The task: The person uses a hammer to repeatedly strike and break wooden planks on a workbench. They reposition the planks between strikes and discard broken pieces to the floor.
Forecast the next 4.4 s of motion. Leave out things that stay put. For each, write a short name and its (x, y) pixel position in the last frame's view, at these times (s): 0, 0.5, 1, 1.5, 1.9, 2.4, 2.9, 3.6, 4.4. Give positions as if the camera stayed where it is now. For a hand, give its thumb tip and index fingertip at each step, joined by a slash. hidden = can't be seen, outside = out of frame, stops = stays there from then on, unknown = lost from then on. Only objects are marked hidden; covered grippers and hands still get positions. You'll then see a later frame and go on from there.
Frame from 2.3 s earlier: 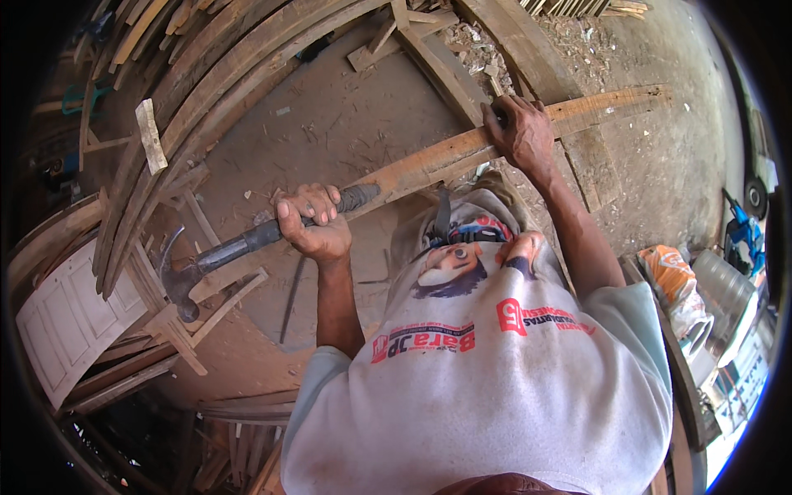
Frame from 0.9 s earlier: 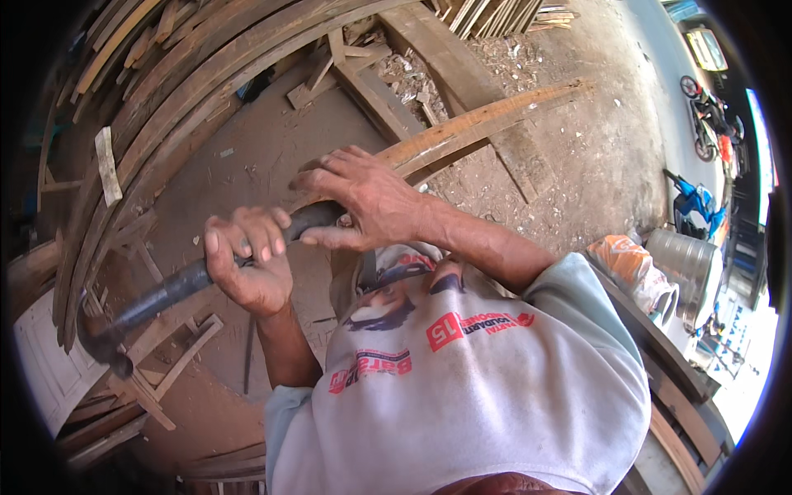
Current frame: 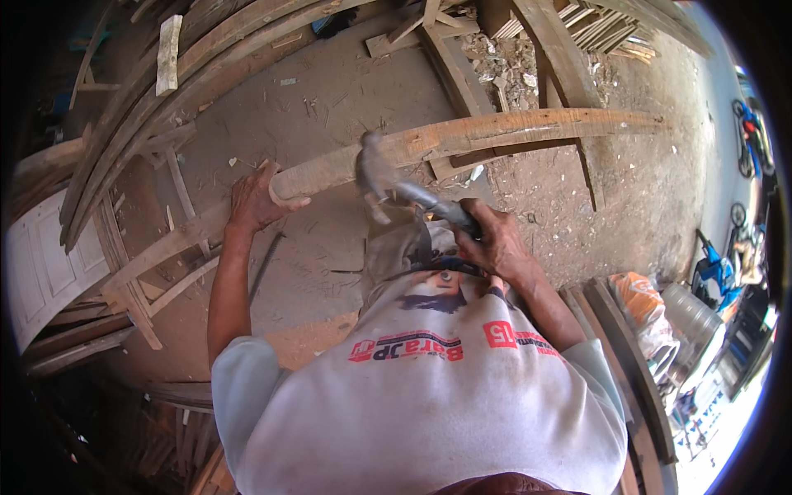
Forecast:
claw hammer with wrapped handle: (423, 200) (428, 200) (390, 204) (413, 204) (422, 196) (398, 207) (443, 211) (476, 222) (597, 412)
right hand: (459, 230)/(463, 208) (451, 231)/(461, 220) (405, 238)/(417, 230) (412, 241)/(430, 239) (415, 236)/(433, 234) (396, 243)/(414, 239) (434, 232)/(448, 242) (463, 237)/(461, 248) (543, 393)/(542, 319)

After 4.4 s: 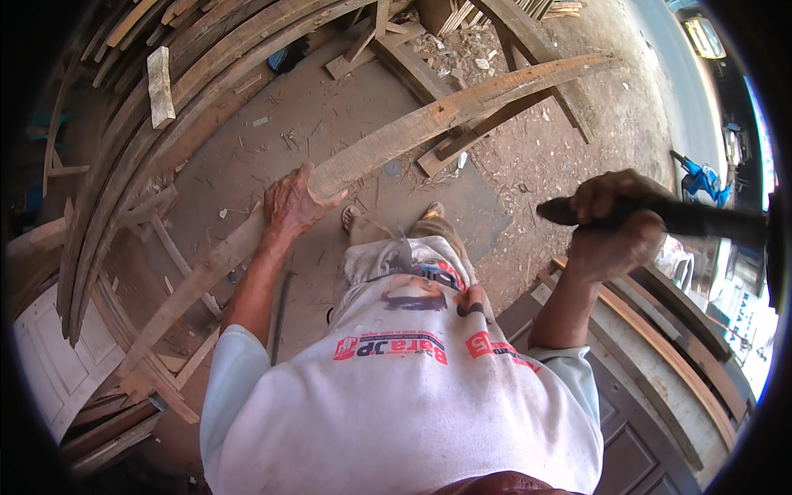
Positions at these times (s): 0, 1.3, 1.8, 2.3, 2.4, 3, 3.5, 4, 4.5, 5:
claw hammer with wrapped handle: (687, 219) hidden (475, 163) (469, 164) (466, 164) (454, 166) (454, 166) (365, 152) (208, 236) (152, 222)
long wooden plank: (359, 160) (219, 252) (219, 252) (301, 194) (313, 185) (332, 166) (331, 168) (257, 231) (204, 273) (210, 272)
left hand: (341, 195)/(310, 168) outside/(159, 197) (210, 226)/(175, 196) (225, 279)/(198, 255) (221, 280)/(196, 257) (217, 283)/(198, 260) (216, 283)/(193, 260) (229, 283)/(203, 259) (195, 257)/(183, 257) (175, 255)/(178, 266)
right hand: (650, 226)/(617, 185) (461, 171)/(466, 194) (460, 169)/(465, 188) (453, 170)/(459, 188) (451, 170)/(459, 186) (443, 176)/(446, 183) (443, 176)/(445, 183) (369, 173)/(358, 144) (214, 254)/(214, 225) (124, 214)/(147, 217)

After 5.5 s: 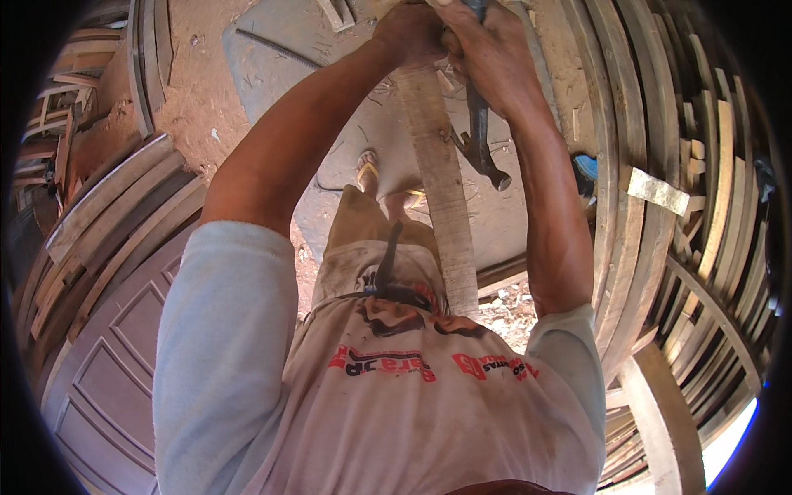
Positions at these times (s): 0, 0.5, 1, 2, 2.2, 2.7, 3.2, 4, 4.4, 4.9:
claw hammer with wrapped handle: (476, 80) (431, 149) (550, 97) (521, 64) (526, 74) (566, 105) (563, 124) (429, 117) (375, 129) (547, 306)
long wooden plank: (436, 155) (427, 90) (440, 151) (437, 141) (437, 138) (437, 136) (434, 131) (456, 225) (430, 91) (441, 126)
left hand: (458, 40)/(445, 27) (465, 36)/(451, 21) (469, 39)/(454, 27) (475, 61)/(437, 50) (478, 58)/(437, 48) (476, 69)/(432, 52) (479, 79)/(437, 57) (439, 74)/(477, 61) (475, 71)/(452, 41) (480, 69)/(440, 46)
right hand: outside/(445, 15) (396, 159)/(435, 132) (578, 41)/(545, 70) (483, 13)/(495, 43) (519, 10)/(517, 43) (601, 56)/(579, 85) (594, 71)/(573, 108) (386, 92)/(437, 98) (364, 113)/(379, 115) (565, 398)/(560, 311)

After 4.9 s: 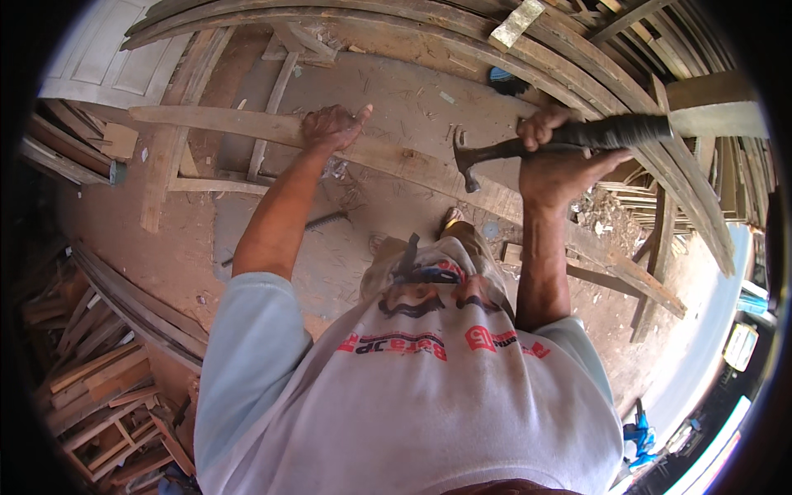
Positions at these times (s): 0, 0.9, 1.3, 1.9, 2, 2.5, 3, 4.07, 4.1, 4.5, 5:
claw hammer with wrapped handle: (544, 141) (553, 160) (495, 168) (533, 140) (646, 183) (575, 160) (512, 143) (503, 182) (509, 169) (482, 174) (530, 176)
left hand: (375, 111)/(344, 128) (373, 110)/(348, 128) (374, 110)/(351, 120) (369, 108)/(349, 118) (368, 108)/(348, 118) (371, 109)/(352, 119) (372, 104)/(352, 111) (377, 110)/(361, 118) (376, 110)/(359, 119) (369, 102)/(354, 112) (372, 104)/(355, 110)
right hand: (627, 159)/(552, 133) (507, 215)/(513, 210) (488, 204)/(503, 201) (506, 190)/(513, 194) (568, 200)/(554, 187) (518, 200)/(522, 198) (502, 180)/(520, 184) (503, 212)/(520, 203) (503, 201)/(524, 197) (495, 199)/(511, 194) (491, 208)/(503, 201)

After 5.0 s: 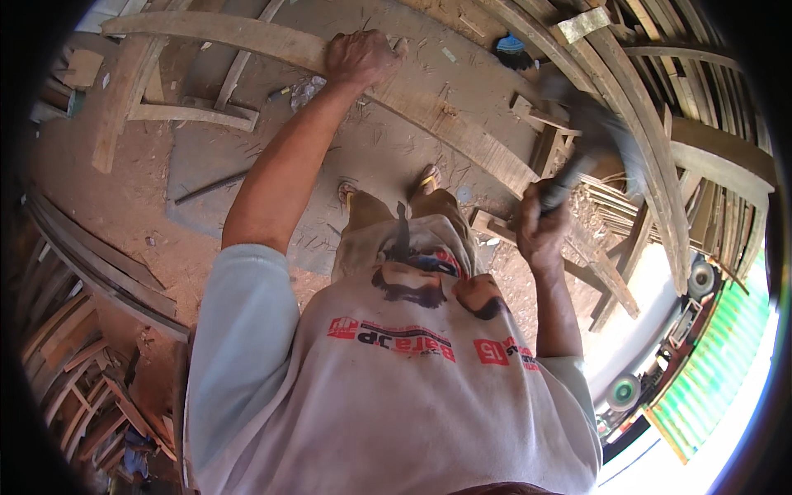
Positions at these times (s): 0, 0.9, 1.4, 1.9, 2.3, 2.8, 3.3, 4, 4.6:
claw hammer with wrapped handle: (569, 173) (563, 206) (473, 216) (448, 240) (441, 232) (443, 234) (496, 215) (579, 206) (533, 172)
long wooden plank: (433, 116) (424, 114) (459, 158) (478, 169) (448, 143) (453, 98) (454, 97) (451, 89) (446, 85)
left hand: (405, 45)/(378, 48) (393, 45)/(365, 41) (374, 40)/(337, 44) (361, 81)/(364, 51) (341, 107)/(391, 75) (414, 61)/(393, 49) (418, 59)/(390, 45) (423, 57)/(394, 44) (428, 59)/(401, 45)
right hand: (524, 192)/(535, 188) (514, 205)/(522, 203) (477, 236)/(481, 234) (441, 243)/(439, 254) (438, 239)/(435, 251) (441, 250)/(441, 266) (485, 223)/(475, 234) (640, 230)/(623, 220) (583, 196)/(570, 194)

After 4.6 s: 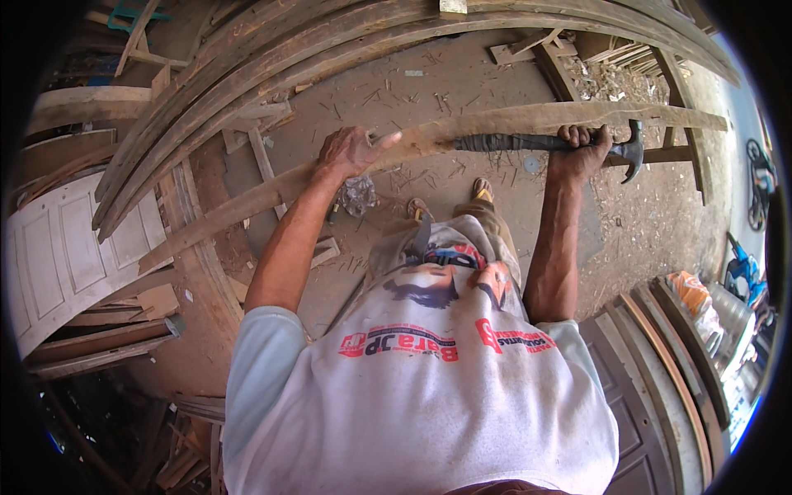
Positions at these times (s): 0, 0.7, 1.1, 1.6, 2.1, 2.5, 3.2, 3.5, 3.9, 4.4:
claw hammer with wrapped handle: (553, 144) (556, 144) (561, 148) (540, 165) (544, 139) (542, 132) (455, 128) (392, 118) (398, 136) (558, 105)
long wooden plank: (433, 137) (433, 137) (433, 139) (432, 138) (431, 140) (429, 140) (495, 124) (469, 126) (479, 122) (442, 132)
right hand: (606, 126)/(595, 134) (607, 128)/(597, 137) (614, 133)/(601, 140) (589, 160)/(578, 166) (568, 109)/(556, 128) (557, 99)/(548, 121) (411, 133)/(432, 125) (373, 137)/(389, 120) (377, 143)/(386, 121) (510, 118)/(521, 128)

